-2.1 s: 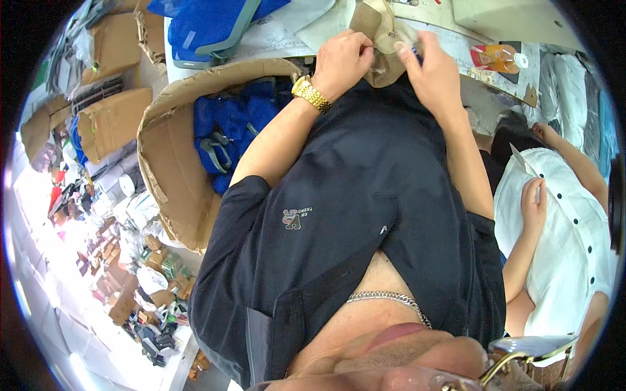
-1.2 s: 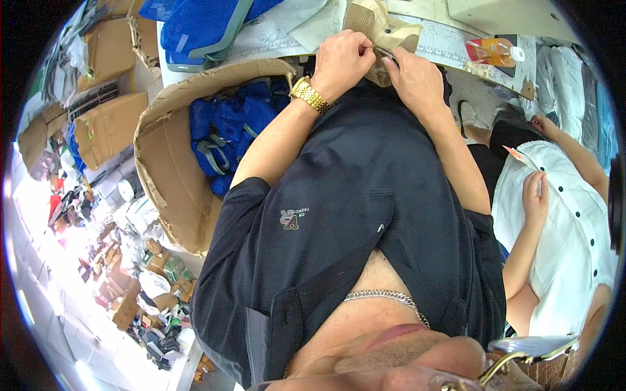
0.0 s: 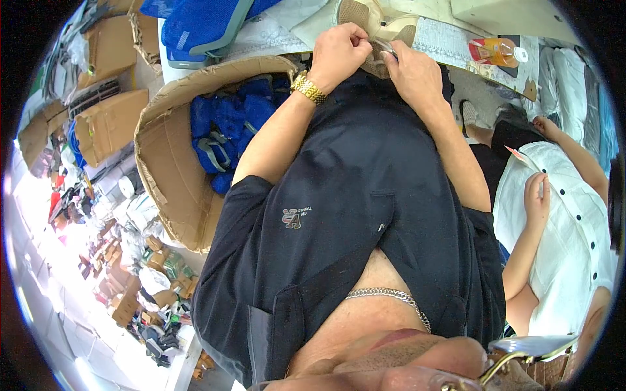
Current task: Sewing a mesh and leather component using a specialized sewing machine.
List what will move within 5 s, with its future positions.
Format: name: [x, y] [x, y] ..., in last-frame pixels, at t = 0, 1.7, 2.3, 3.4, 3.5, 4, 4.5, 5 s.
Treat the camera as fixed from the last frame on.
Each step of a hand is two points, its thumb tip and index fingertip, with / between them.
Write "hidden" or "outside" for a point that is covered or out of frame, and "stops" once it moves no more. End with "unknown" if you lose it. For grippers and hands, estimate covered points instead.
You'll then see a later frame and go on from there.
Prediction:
beige mesh and leather shoe upper: [378, 29] [368, 44] [377, 37] [374, 35] [374, 35] [374, 42] [375, 45] [374, 34]
blue-handled thread snips: [388, 49] [392, 41] [386, 52] [383, 50] [384, 50] [399, 44] [406, 45] [390, 54]
right hand: [385, 61]/[396, 62] [375, 58]/[387, 58] [392, 49]/[401, 46] [381, 53]/[398, 51] [382, 54]/[398, 51] [385, 54]/[399, 55] [386, 58]/[398, 59] [388, 44]/[398, 36]

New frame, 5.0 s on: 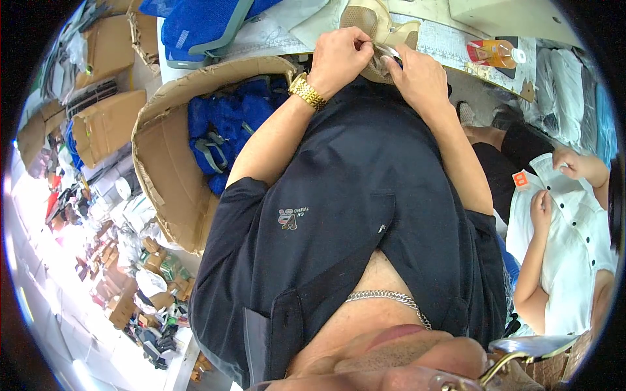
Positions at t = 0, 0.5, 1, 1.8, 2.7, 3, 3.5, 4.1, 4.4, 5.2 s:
beige mesh and leather shoe upper: [378, 34] [373, 35] [372, 27] [365, 44] [374, 34] [373, 32] [371, 31] [359, 43] [382, 49] [372, 38]
blue-handled thread snips: [392, 55] [387, 56] [385, 47] [387, 43] [386, 51] [385, 49] [382, 46] [384, 39] [405, 33] [383, 54]
left hand: [368, 48]/[367, 40] [362, 42]/[360, 36] [366, 38]/[362, 32] [361, 47]/[357, 42] [362, 47]/[356, 39] [364, 40]/[359, 33] [362, 38]/[359, 31] [353, 42]/[348, 34] [392, 41]/[386, 32] [365, 50]/[362, 43]
right hand: [391, 44]/[401, 37] [392, 36]/[404, 22] [383, 51]/[397, 48] [377, 57]/[389, 55] [387, 46]/[396, 34] [389, 35]/[398, 21] [378, 52]/[393, 50] [365, 51]/[380, 49] [403, 50]/[415, 49] [388, 45]/[397, 37]

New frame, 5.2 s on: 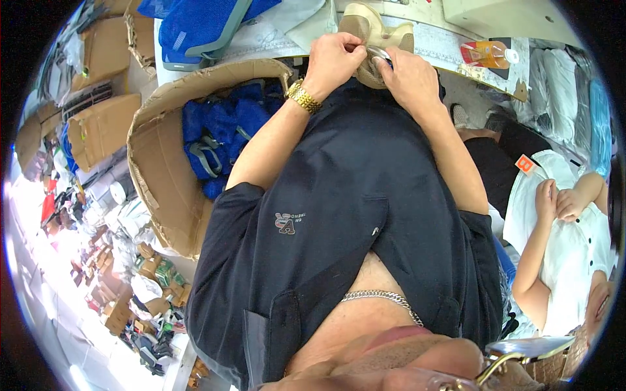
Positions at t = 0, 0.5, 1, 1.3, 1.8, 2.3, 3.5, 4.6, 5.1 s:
beige mesh and leather shoe upper: [373, 41] [370, 39] [368, 38] [365, 43] [363, 47] [366, 33] [249, 70] [366, 79] [370, 80]
blue-handled thread snips: [383, 57] [381, 56] [379, 53] [402, 47] [402, 42] [433, 38] [404, 56] [439, 35] [439, 35]
left hand: [366, 52]/[363, 45] [351, 46]/[346, 42] [353, 46]/[348, 39] [352, 43]/[347, 38] [352, 45]/[348, 39] [341, 31]/[335, 25] [220, 79]/[241, 67] outside/[309, 16] [370, 23]/[367, 11]
right hand: [388, 48]/[396, 40] [371, 61]/[386, 56] [371, 57]/[384, 56] [369, 54]/[382, 54] [367, 54]/[380, 54] [387, 17]/[401, 7] [266, 103]/[271, 99] [401, 67]/[396, 50] [348, 68]/[341, 43]

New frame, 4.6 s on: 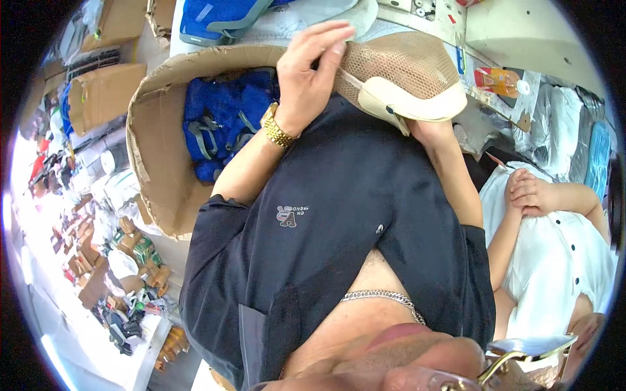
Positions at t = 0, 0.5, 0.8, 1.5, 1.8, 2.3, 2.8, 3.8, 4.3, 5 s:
beige mesh and leather shoe upper: [403, 78] [415, 80] [415, 74] [402, 74] [400, 78] [415, 82] [420, 75] [466, 61] [444, 45] [424, 91]
left hand: outside/[382, 8] [439, 30]/[435, 20] [383, 85]/[398, 60] [341, 33]/[351, 20] [364, 67]/[368, 56] [364, 77]/[366, 63] [392, 61]/[392, 41] outside [434, 47]/[448, 38] [422, 56]/[426, 37]
right hand: [438, 75]/[435, 58] [399, 63]/[394, 40] [383, 91]/[385, 58] [390, 99]/[399, 71] [399, 91]/[390, 69] [425, 77]/[401, 62] [451, 80]/[427, 67] [465, 73]/[457, 51] [467, 48]/[449, 34] [446, 64]/[429, 50]

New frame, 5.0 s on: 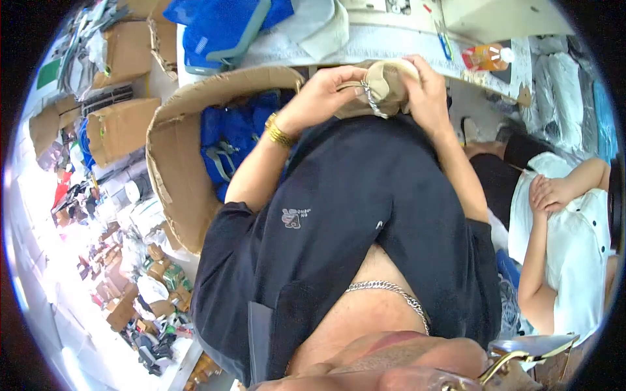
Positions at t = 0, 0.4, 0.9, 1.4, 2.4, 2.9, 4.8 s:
beige mesh and leather shoe upper: [379, 88] [386, 102] [390, 86] [360, 33] [392, 36] [380, 47] [366, 48]
blue-handled thread snips: [443, 42] [443, 42] [443, 42] [454, 45] [446, 85] [415, 71] [394, 89]
left hand: [370, 55]/[372, 36] [360, 84]/[361, 72] [390, 94]/[397, 81] [360, 47]/[380, 53] [310, 49]/[310, 31] [366, 54]/[364, 41] [376, 53]/[385, 48]
right hand: [386, 56]/[372, 47] [409, 108]/[412, 74] [432, 109]/[429, 91] [396, 22]/[389, 26] [431, 37]/[442, 29] [458, 68]/[463, 63] [408, 50]/[392, 44]

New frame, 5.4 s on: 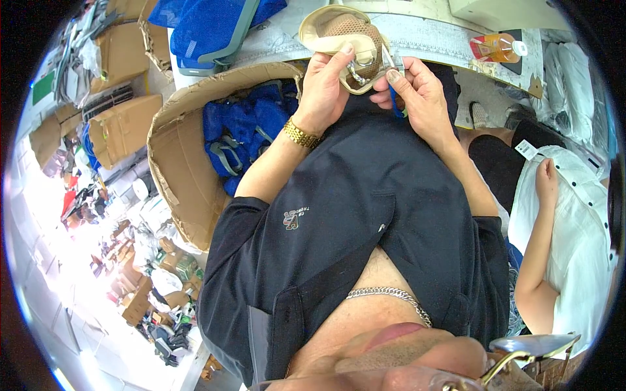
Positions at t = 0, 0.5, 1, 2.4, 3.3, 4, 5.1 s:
beige mesh and leather shoe upper: [346, 46] [347, 47] [346, 55] [338, 57] [325, 50] [326, 61] [323, 52]
blue-handled thread snips: [394, 79] [388, 74] [392, 74] [380, 77] [371, 64] [387, 63] [372, 66]
left hand: [353, 43]/[362, 34] [347, 44]/[355, 34] [342, 47]/[351, 35] [339, 54]/[342, 38] [325, 53]/[330, 36] [329, 65]/[332, 51] [331, 99]/[329, 67]
right hand: [397, 70]/[390, 68] [387, 73]/[378, 73] [387, 70]/[378, 70] [380, 80]/[377, 75] [368, 78]/[365, 72] [379, 68]/[378, 61] [361, 78]/[354, 81]

